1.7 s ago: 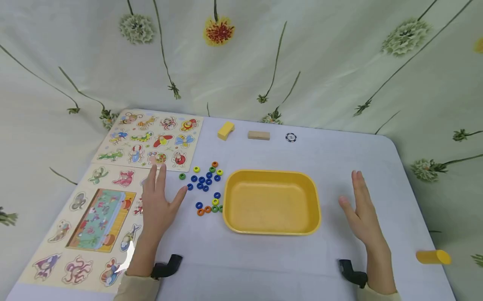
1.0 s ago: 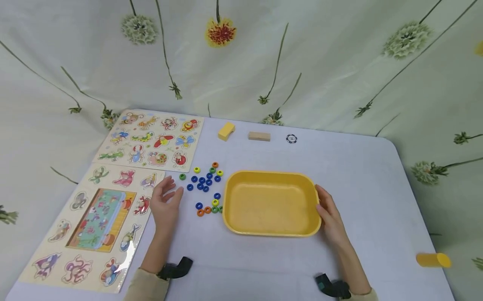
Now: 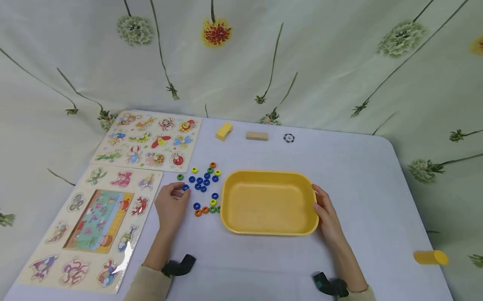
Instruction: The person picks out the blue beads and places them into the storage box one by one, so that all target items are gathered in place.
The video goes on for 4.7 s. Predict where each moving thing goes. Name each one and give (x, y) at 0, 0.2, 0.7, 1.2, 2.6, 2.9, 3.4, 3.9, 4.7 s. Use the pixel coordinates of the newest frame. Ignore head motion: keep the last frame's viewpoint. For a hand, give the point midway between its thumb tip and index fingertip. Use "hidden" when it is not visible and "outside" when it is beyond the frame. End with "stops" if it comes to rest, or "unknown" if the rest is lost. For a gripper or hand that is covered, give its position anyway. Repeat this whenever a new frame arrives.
blue bead: (186, 187) (207, 182) (284, 196) (288, 199) stops
blue bead: (197, 206) (197, 206) (197, 206) (197, 206) (197, 206) (197, 205) (206, 190) (281, 191) (286, 198)
left hand: (180, 185) (202, 182) (274, 197) (280, 199) (186, 199) (189, 202) (200, 190) (272, 191) (276, 198)

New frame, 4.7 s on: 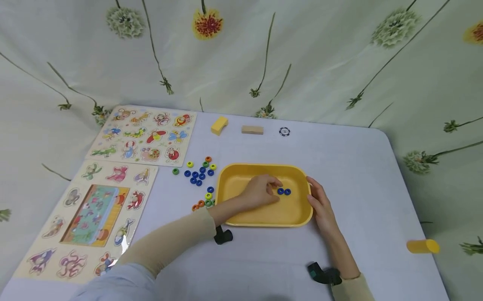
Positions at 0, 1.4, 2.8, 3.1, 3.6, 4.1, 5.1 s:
blue bead: (211, 190) (210, 190) (272, 187) (274, 190) stops
blue bead: (193, 181) (193, 181) (193, 181) (193, 181) (193, 181) (193, 181) (201, 174)
left hand: (270, 192) (206, 185) (266, 188) (267, 191) (260, 182) (181, 173) (195, 174)

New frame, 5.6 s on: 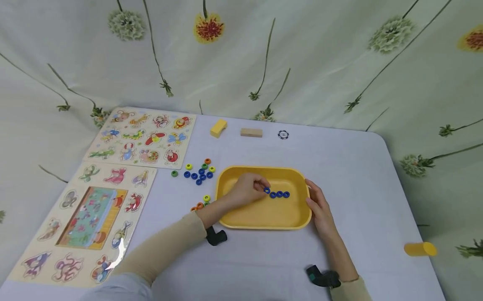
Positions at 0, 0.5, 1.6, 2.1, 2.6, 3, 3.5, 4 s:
blue bead: (187, 174) (187, 174) (187, 174) (186, 175) (255, 183) (264, 190) stops
left hand: (258, 191) (259, 192) (178, 174) (180, 174) (247, 184) (254, 191) (253, 194) (189, 175)

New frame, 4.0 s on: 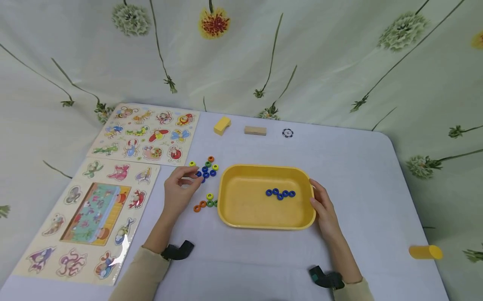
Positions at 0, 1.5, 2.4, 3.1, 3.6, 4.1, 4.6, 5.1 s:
blue bead: (202, 180) (257, 185) (273, 198) stops
blue bead: (198, 174) (198, 174) (198, 174) (198, 174) (198, 174) (197, 173) (256, 177) (270, 191)
left hand: (192, 173) (247, 186) (259, 196) (187, 168) (190, 171) (190, 171) (247, 178) (261, 191)

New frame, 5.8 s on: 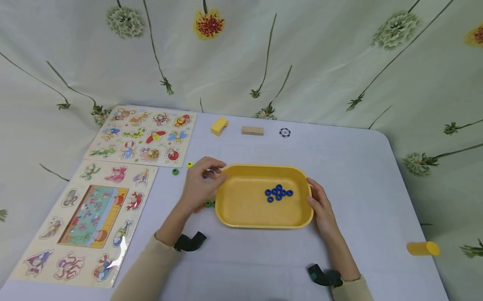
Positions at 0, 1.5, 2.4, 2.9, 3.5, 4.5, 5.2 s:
blue bead: hidden (203, 174) (265, 194) (266, 199) stops
blue bead: (203, 170) (203, 170) (203, 170) (203, 170) (203, 170) (203, 170) (257, 180)
left hand: (219, 171) (196, 173) (255, 196) (256, 196) (193, 163) (195, 169) (248, 181)

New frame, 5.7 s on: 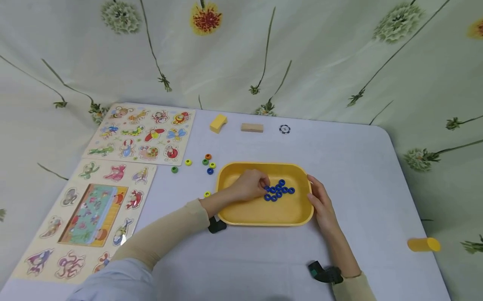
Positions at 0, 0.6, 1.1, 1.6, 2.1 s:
left hand: (258, 190) (232, 169) (197, 164) (201, 169) (201, 169)

